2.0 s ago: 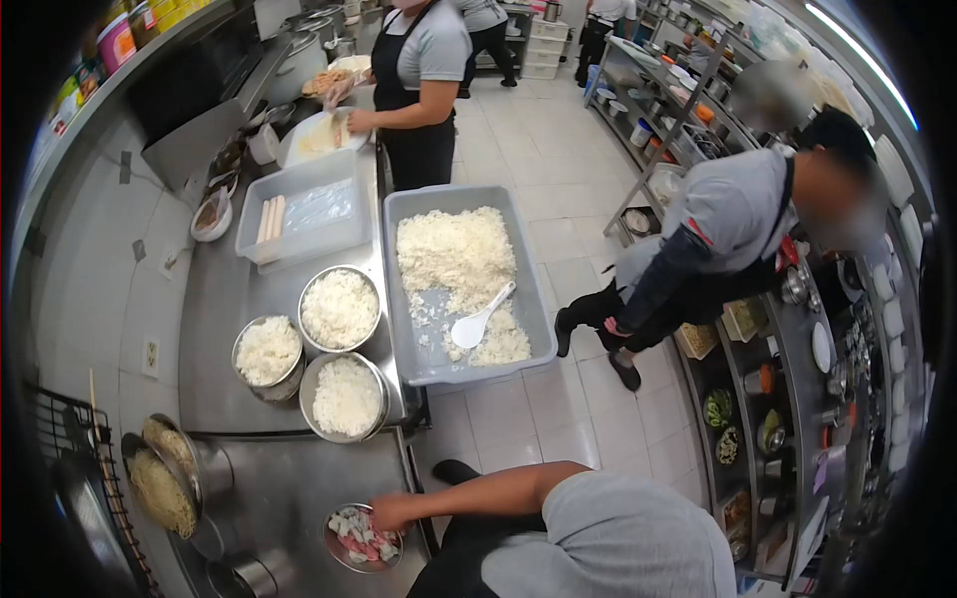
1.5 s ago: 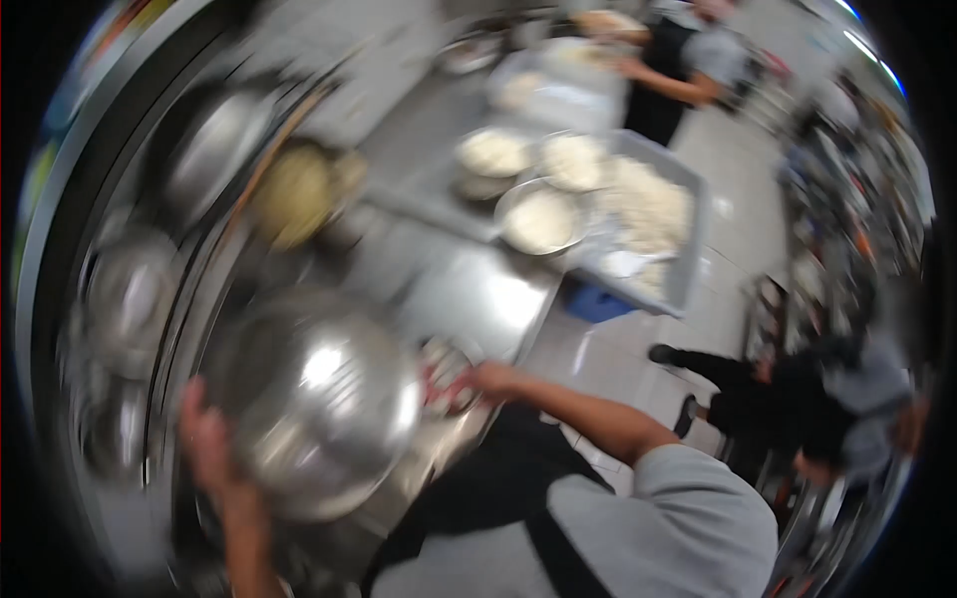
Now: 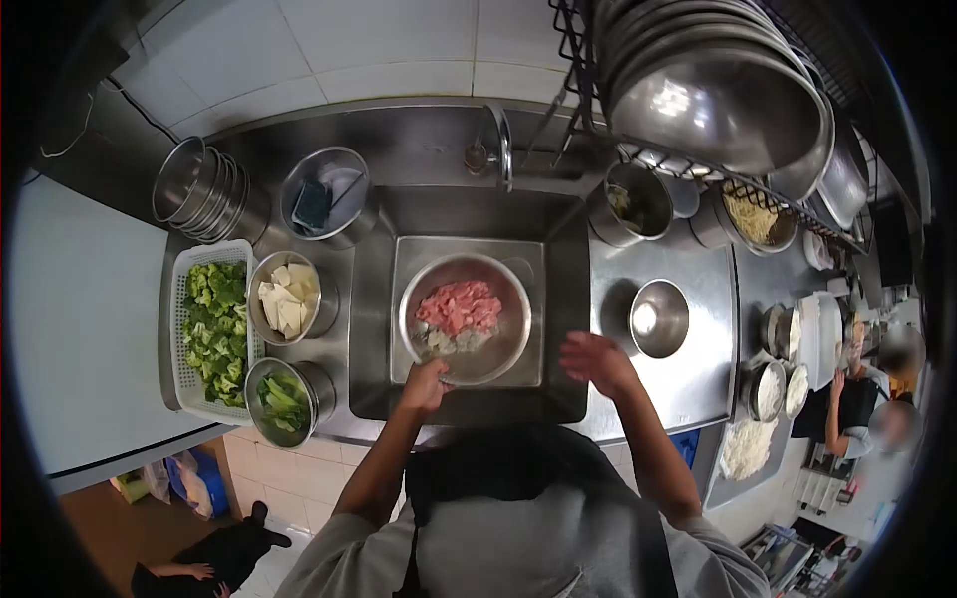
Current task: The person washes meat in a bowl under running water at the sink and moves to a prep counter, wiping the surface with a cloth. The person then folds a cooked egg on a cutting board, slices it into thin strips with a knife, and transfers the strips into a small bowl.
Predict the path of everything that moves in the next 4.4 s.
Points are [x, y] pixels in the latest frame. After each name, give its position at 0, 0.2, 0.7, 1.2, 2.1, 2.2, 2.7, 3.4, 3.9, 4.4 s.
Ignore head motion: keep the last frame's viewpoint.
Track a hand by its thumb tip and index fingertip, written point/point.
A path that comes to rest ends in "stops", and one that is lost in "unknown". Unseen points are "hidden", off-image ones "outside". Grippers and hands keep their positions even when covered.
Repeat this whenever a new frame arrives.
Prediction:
large steel strainer bowl: [465, 318] [444, 333] [459, 304] [504, 267] [512, 266] [499, 259] [505, 257] [499, 265] [506, 269] [512, 266]
raw pink meat pieces: [459, 314] [438, 327] [451, 298] [498, 276] [505, 269] [495, 267] [493, 262] [489, 270] [485, 268] [494, 265]
left hand: [443, 362]/[446, 354] [428, 377]/[432, 369] [444, 349]/[447, 337] [484, 308]/[489, 304] [487, 306]/[495, 300] [477, 302]/[488, 294] [485, 302]/[494, 291] [478, 304]/[485, 299] [480, 313]/[489, 302] [486, 308]/[495, 297]
right hand: [583, 334]/[569, 336] [522, 225]/[527, 217] [489, 201]/[495, 172] [517, 266]/[516, 245] [488, 277]/[493, 264] [501, 268]/[506, 248] [496, 274]/[504, 256] [507, 289]/[495, 256] [499, 278]/[497, 233] [497, 274]/[496, 235]

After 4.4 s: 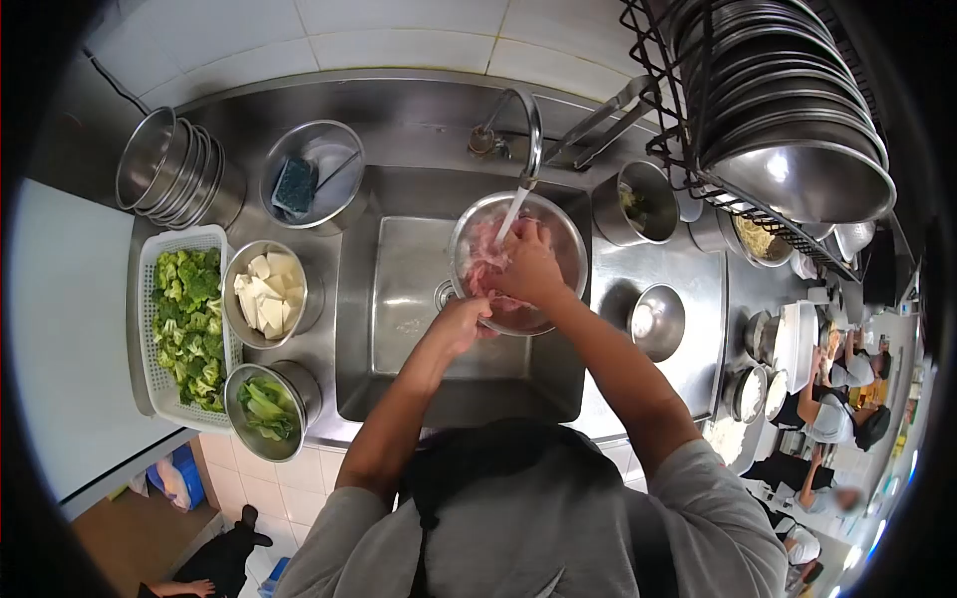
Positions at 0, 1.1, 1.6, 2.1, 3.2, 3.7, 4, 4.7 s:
small steel bowl: [656, 323] [656, 323] [656, 323] [656, 323] [656, 323] [545, 268] [473, 269] [495, 272]
large steel strainer bowl: [517, 263] [517, 275] [518, 257] [507, 251] [506, 266] [419, 326] [386, 361] [377, 367]
raw pink meat pieces: [498, 262] [509, 277] [506, 264] [496, 260] [500, 259] [419, 323] [386, 356] [377, 362]
left hand: [488, 308]/[497, 296] [491, 318]/[500, 299] [491, 301]/[501, 289] [479, 295]/[485, 290] [477, 306]/[482, 295] [399, 384]/[404, 361] [379, 423]/[377, 395] [377, 432]/[376, 405]
right hand: [501, 271]/[502, 229] [510, 272]/[518, 232] [511, 270]/[522, 243] [503, 262]/[511, 243] [668, 346]/[661, 349] [574, 289]/[573, 289] [507, 276]/[500, 275] [535, 270]/[529, 262]

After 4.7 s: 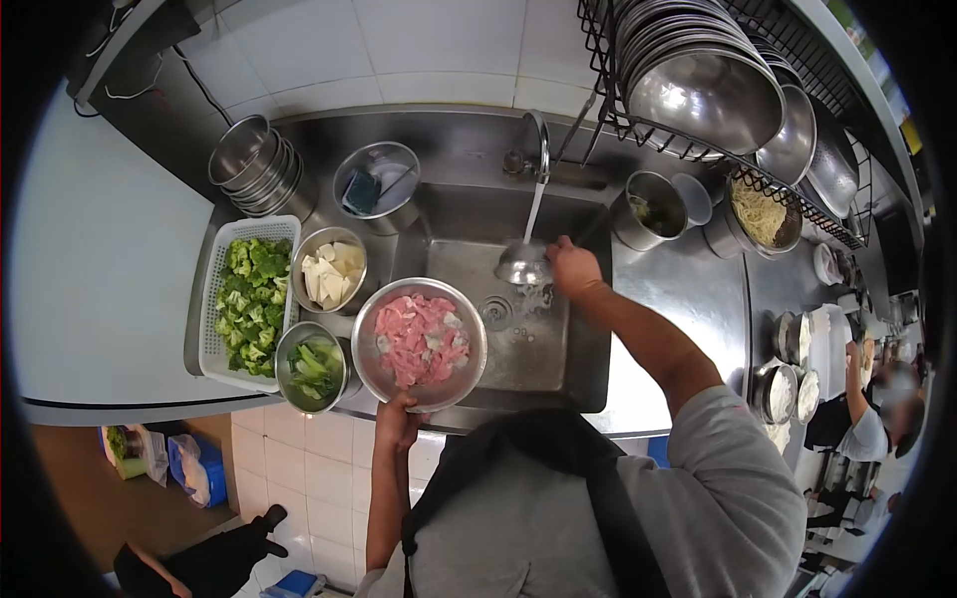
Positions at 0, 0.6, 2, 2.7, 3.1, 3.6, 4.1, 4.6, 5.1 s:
small steel bowl: [525, 265] [608, 284] [690, 316] [690, 316] [690, 316] [697, 350] stops
large steel strainer bowl: [419, 344] [434, 345] [485, 299] [704, 267] [728, 274] [576, 273] [539, 267] [488, 278] [565, 274]
raw pink meat pieces: [419, 339] [435, 339] [501, 307] [692, 252] [695, 324] [698, 347] stops
left hand: [412, 401]/[413, 381] [420, 401]/[423, 376] [479, 350]/[486, 334] [666, 284]/[672, 252] [693, 282]/[704, 243] [541, 297]/[539, 278] [505, 244]/[505, 241] [450, 270]/[446, 266] [508, 230]/[509, 240]
right hand: [559, 264]/[554, 258] [638, 287]/[636, 284] [569, 311]/[571, 289] [683, 266]/[731, 235] [698, 318]/[717, 298] [714, 336]/[718, 325] [599, 275]/[595, 261] [525, 270]/[518, 264] [586, 283]/[583, 284]

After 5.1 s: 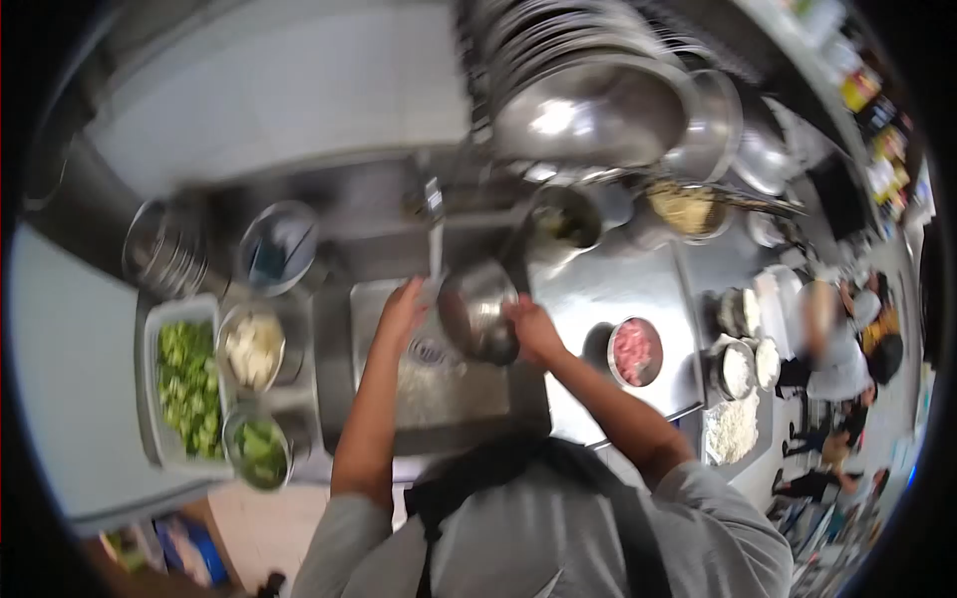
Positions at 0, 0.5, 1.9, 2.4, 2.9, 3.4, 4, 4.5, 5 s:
small steel bowl: [634, 351] [634, 351] [634, 351] [634, 351] [634, 351] [634, 351] [593, 373] [550, 403] [544, 375]
large steel strainer bowl: [480, 311] [631, 325] hidden hidden hidden hidden hidden hidden hidden
raw pink meat pieces: [632, 351] [632, 351] [632, 351] [632, 351] [632, 351] [632, 351] [590, 375] [545, 406] [526, 410]
left hand: [414, 277]/[419, 284] [420, 376]/[416, 372] [416, 278]/[425, 279] [444, 268]/[445, 266] [430, 343]/[437, 344] [402, 394]/[408, 389] [512, 374]/[516, 366] [515, 394]/[521, 374] [572, 383]/[534, 341]
right hand: [503, 316]/[501, 316] [679, 349]/[666, 329] [443, 252]/[436, 245] [455, 224]/[448, 233] [446, 236]/[437, 237] [620, 378]/[593, 389] [603, 395]/[593, 407] [546, 411]/[570, 378] [546, 349]/[516, 334]

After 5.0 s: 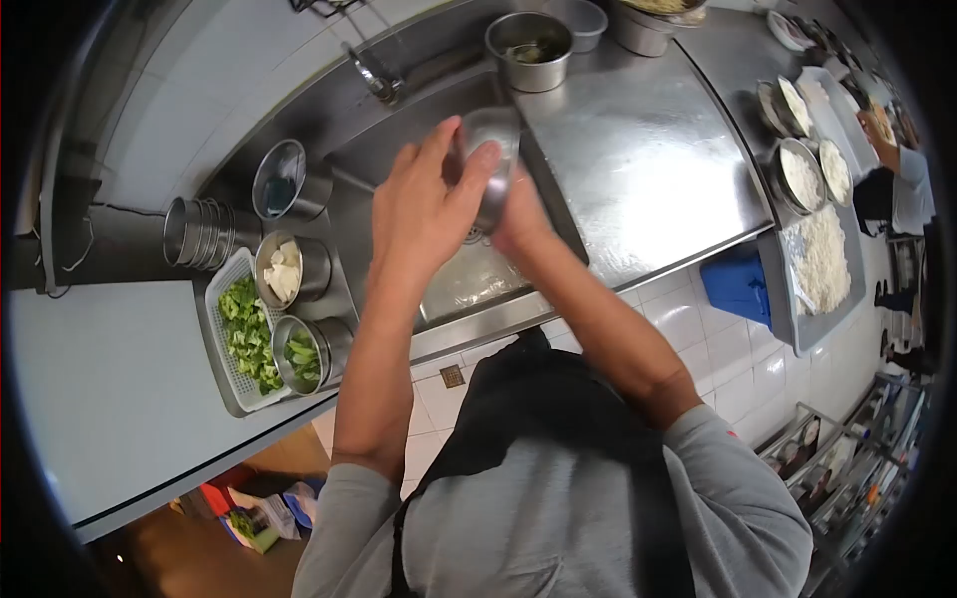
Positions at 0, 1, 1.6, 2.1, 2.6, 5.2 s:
small steel bowl: [486, 167] [471, 251] [616, 373] [754, 400] [840, 408] [921, 332]
raw pink meat pieces: [502, 223] [479, 245] [615, 379] [751, 409] [839, 414] [921, 335]
left hand: [491, 153]/[449, 130] [408, 266]/[431, 237] [585, 365]/[607, 352] [752, 379]/[751, 380] [847, 379]/[835, 391] unknown
right hand: [492, 144]/[458, 142] [403, 279]/[403, 237] [726, 501]/[734, 479] [822, 492]/[825, 470] [658, 522]/[650, 523] [872, 398]/[867, 401]

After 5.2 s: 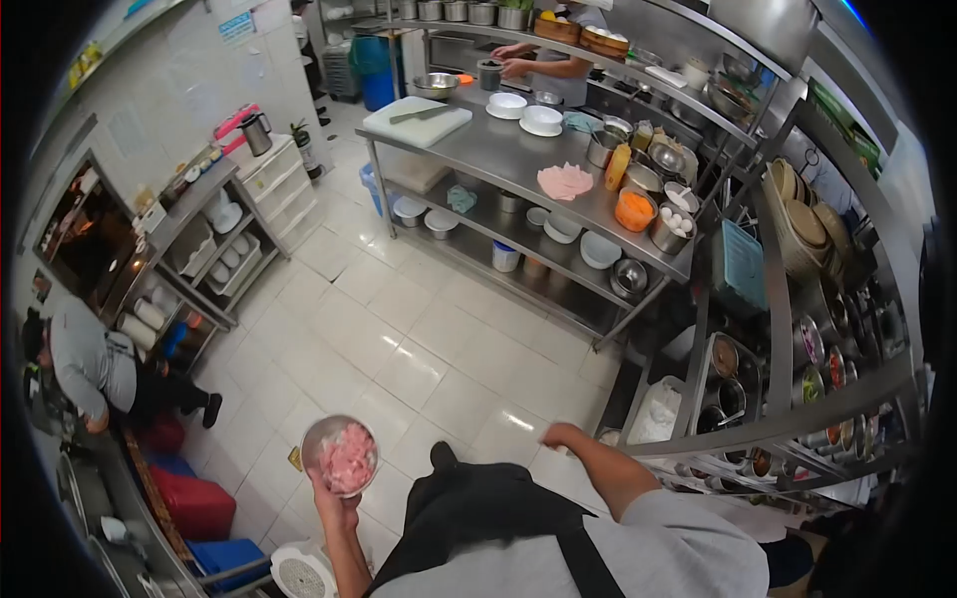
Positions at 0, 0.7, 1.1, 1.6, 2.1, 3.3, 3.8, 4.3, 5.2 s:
small steel bowl: [339, 456] [412, 262] [390, 219] [442, 122] [474, 100] [476, 90] stops
raw pink meat pieces: [348, 457] [416, 267] [395, 221] [445, 122] [475, 101] [476, 90] stops
pink cloth: [565, 181] [565, 181] [524, 149] [519, 149] [550, 161] [561, 181] [559, 281] [581, 196] hidden
left hand: [307, 467]/[331, 456] [383, 250]/[400, 262] [367, 214]/[381, 226] [432, 116]/[438, 122] [470, 96]/[474, 98] [333, 220]/[333, 221] [387, 209]/[384, 216] [362, 223]/[358, 232] [368, 194]/[368, 202]
right hand: [538, 444]/[545, 445] [554, 226]/[565, 224] [501, 147]/[516, 140] [504, 155]/[512, 147] [534, 162]/[547, 158] [546, 177]/[556, 169] [582, 269]/[576, 267] [574, 187]/[584, 194] outside

